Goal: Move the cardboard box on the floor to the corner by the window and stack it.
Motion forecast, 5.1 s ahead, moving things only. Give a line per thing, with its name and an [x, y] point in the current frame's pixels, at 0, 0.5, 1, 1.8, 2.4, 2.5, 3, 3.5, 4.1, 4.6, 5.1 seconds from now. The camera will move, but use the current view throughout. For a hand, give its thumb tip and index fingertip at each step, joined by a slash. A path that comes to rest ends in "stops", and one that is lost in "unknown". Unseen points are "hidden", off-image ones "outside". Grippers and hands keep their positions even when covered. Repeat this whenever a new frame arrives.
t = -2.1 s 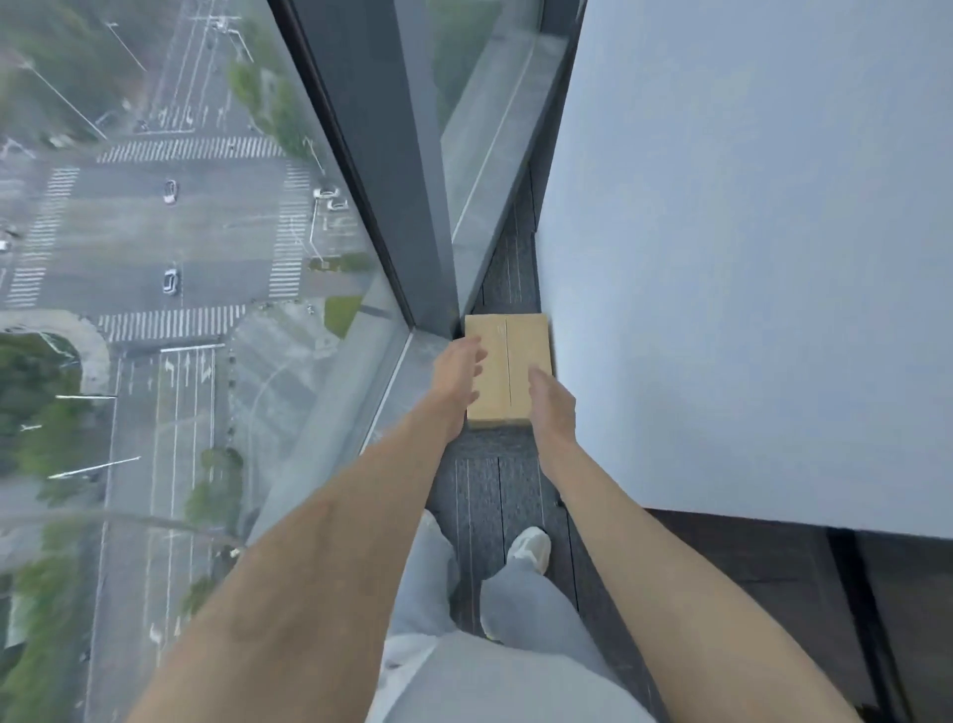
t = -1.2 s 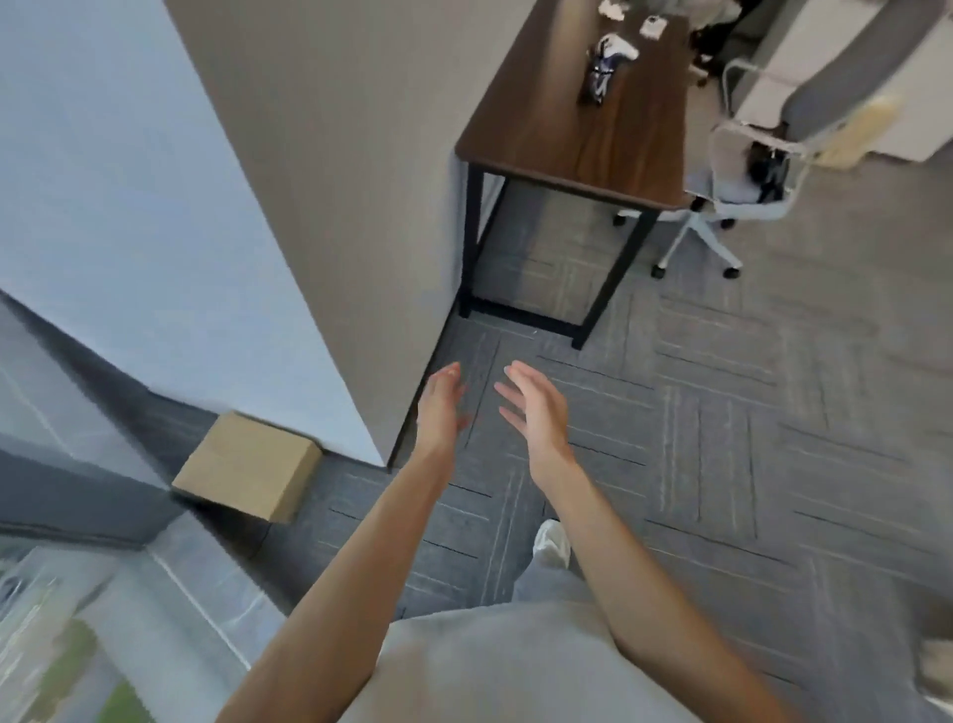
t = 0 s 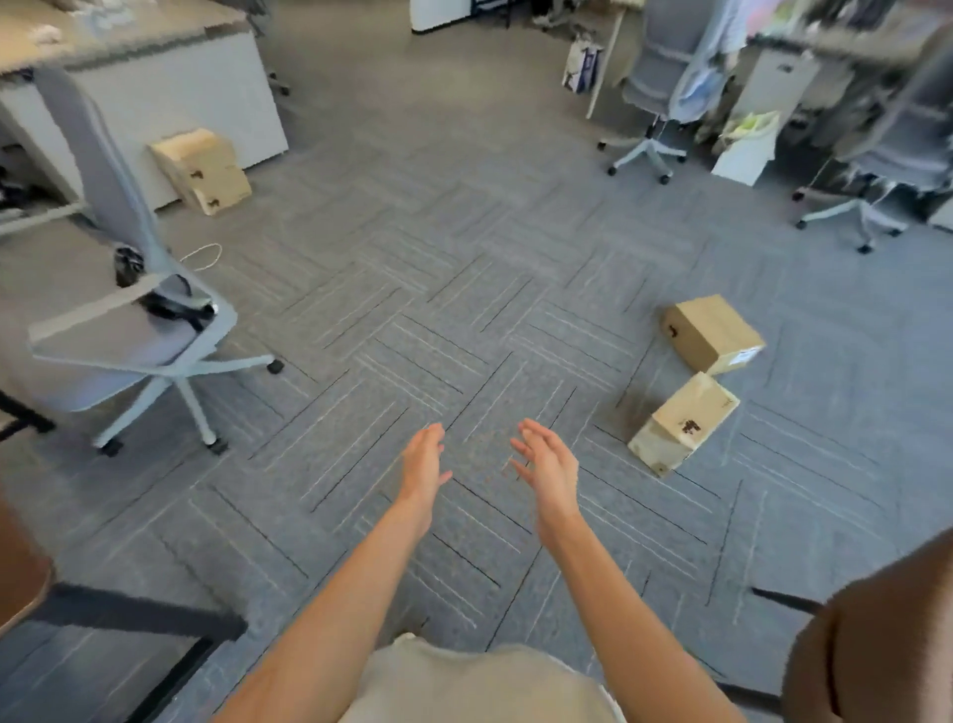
plain brown cardboard box: [713, 334] [713, 334] [713, 334] [713, 334] [713, 334] [713, 334] [713, 334] [710, 332] [706, 337] [704, 334] [721, 282]
left hand: [439, 430]/[442, 425] [565, 305]/[567, 308] [651, 242]/[651, 249] [720, 206]/[721, 214] [775, 186]/[774, 195] [773, 190]/[771, 199] [739, 247]/[734, 256] [689, 314]/[679, 323] [700, 302]/[692, 306] [705, 303]/[695, 305] [729, 245]/[718, 250]
right hand: [528, 436]/[519, 427] [616, 345]/[613, 344] [689, 263]/[686, 261] [766, 208]/[764, 215] [813, 206]/[808, 213] [812, 209]/[808, 219] [781, 264]/[779, 273] [751, 323]/[757, 330] [741, 324]/[737, 349] [736, 318]/[727, 337] [764, 272]/[754, 284]

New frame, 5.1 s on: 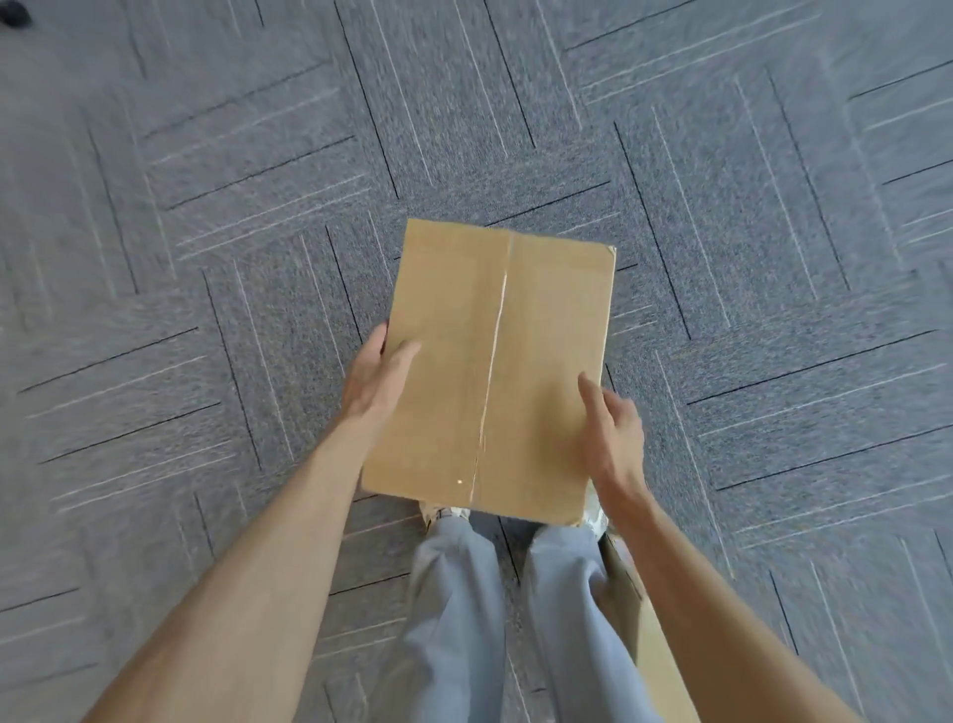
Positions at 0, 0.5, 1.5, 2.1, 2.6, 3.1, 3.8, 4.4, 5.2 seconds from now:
plain brown cardboard box: [491, 370] [380, 312] hidden hidden hidden hidden hidden hidden hidden
left hand: [421, 339]/[406, 324] [39, 365]/[32, 254] unknown
right hand: [587, 372]/[590, 428] [566, 313]/[597, 349] unknown

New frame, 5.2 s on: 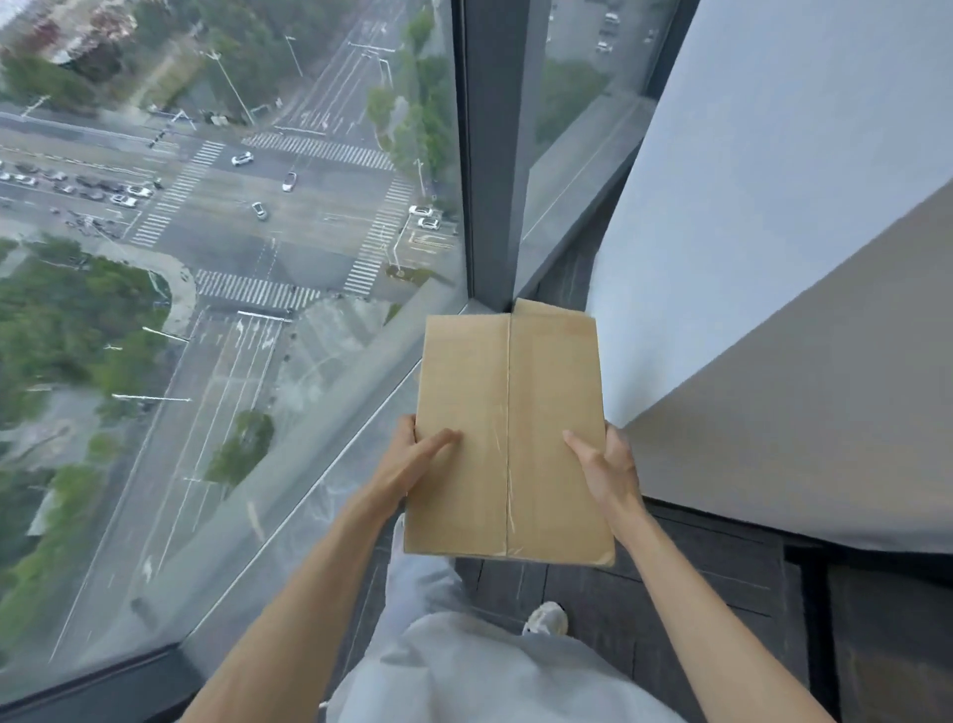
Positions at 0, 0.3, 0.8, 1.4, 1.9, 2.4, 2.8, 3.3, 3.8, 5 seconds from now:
plain brown cardboard box: [509, 435] [515, 341] [544, 306] [551, 311] [555, 319] [550, 324] [550, 324] [550, 324] [550, 324] hidden
left hand: [459, 427]/[439, 417] [474, 321]/[463, 322] [513, 290]/[507, 293] [522, 308]/[520, 307] [526, 315]/[526, 314] [518, 290]/[524, 289] [517, 254]/[527, 257] [567, 378]/[578, 394] outside unknown
right hand: [565, 426]/[572, 419] [550, 326]/[554, 335] [574, 302]/[575, 310] [574, 295]/[586, 313] [581, 311]/[592, 323] [569, 313]/[579, 320] [573, 297]/[578, 315] [586, 449]/[604, 460] outside unknown

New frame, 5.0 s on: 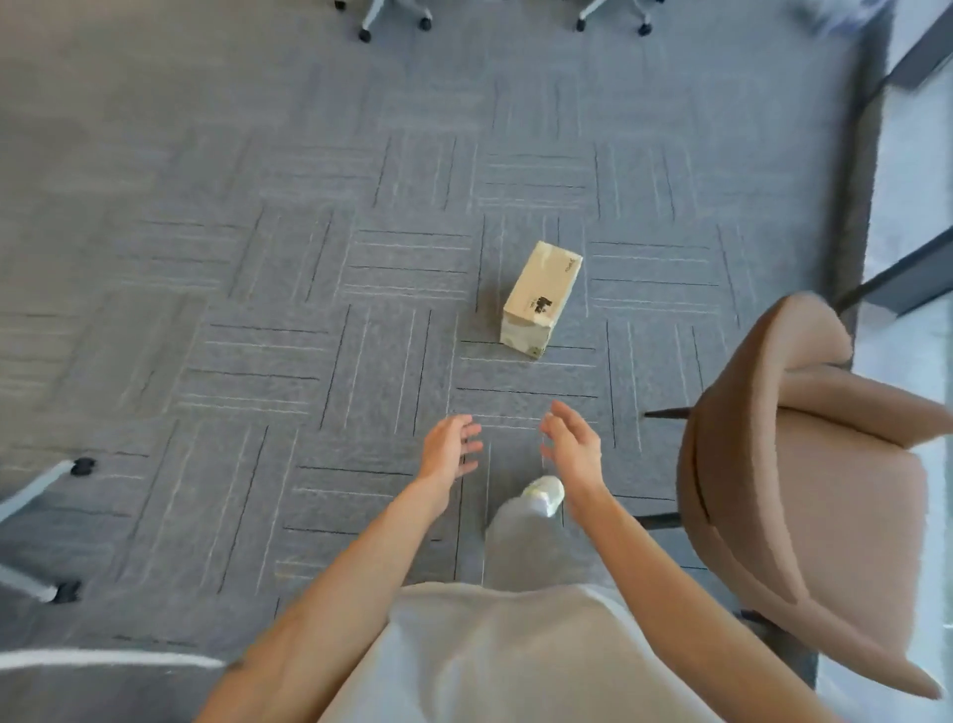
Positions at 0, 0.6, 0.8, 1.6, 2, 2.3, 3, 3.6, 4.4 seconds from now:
taped PICO cardboard box with torn surface: [541, 300] [541, 300] [541, 300] [531, 300] [512, 295] [506, 293] [432, 158] [249, 128] [108, 385]
left hand: [465, 421]/[473, 420] [516, 231]/[518, 237] [533, 223]/[536, 230] [568, 293]/[540, 267] [521, 265]/[494, 255] [498, 257]/[481, 257] [418, 110]/[396, 134] [213, 100]/[191, 112] [88, 354]/[83, 391]
right hand: [547, 419]/[551, 405] [574, 245]/[573, 251] [584, 239]/[586, 249] [586, 298]/[589, 306] [553, 284]/[559, 297] [533, 275]/[532, 296] [479, 92]/[482, 110] [281, 31]/[294, 44] [56, 260]/[68, 267]

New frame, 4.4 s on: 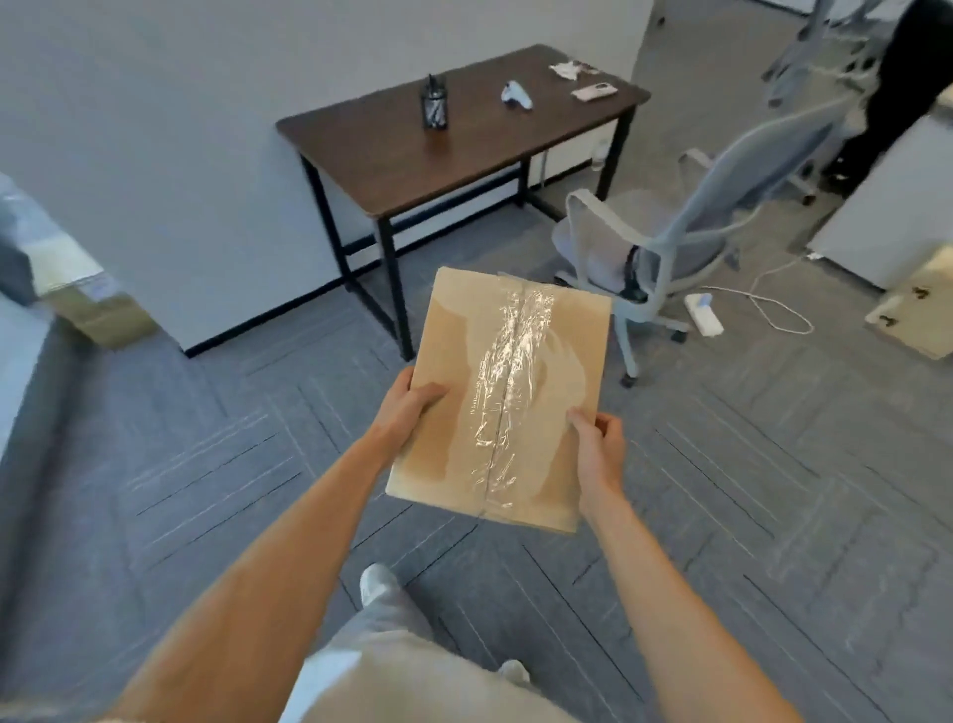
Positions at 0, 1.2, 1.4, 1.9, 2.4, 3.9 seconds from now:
taped PICO cardboard box with torn surface: [503, 398] outside outside outside outside [17, 211]
left hand: [444, 388]/[436, 374] outside outside outside outside outside
right hand: [573, 411]/[582, 419] outside/[15, 306] outside outside outside [36, 194]/[42, 207]

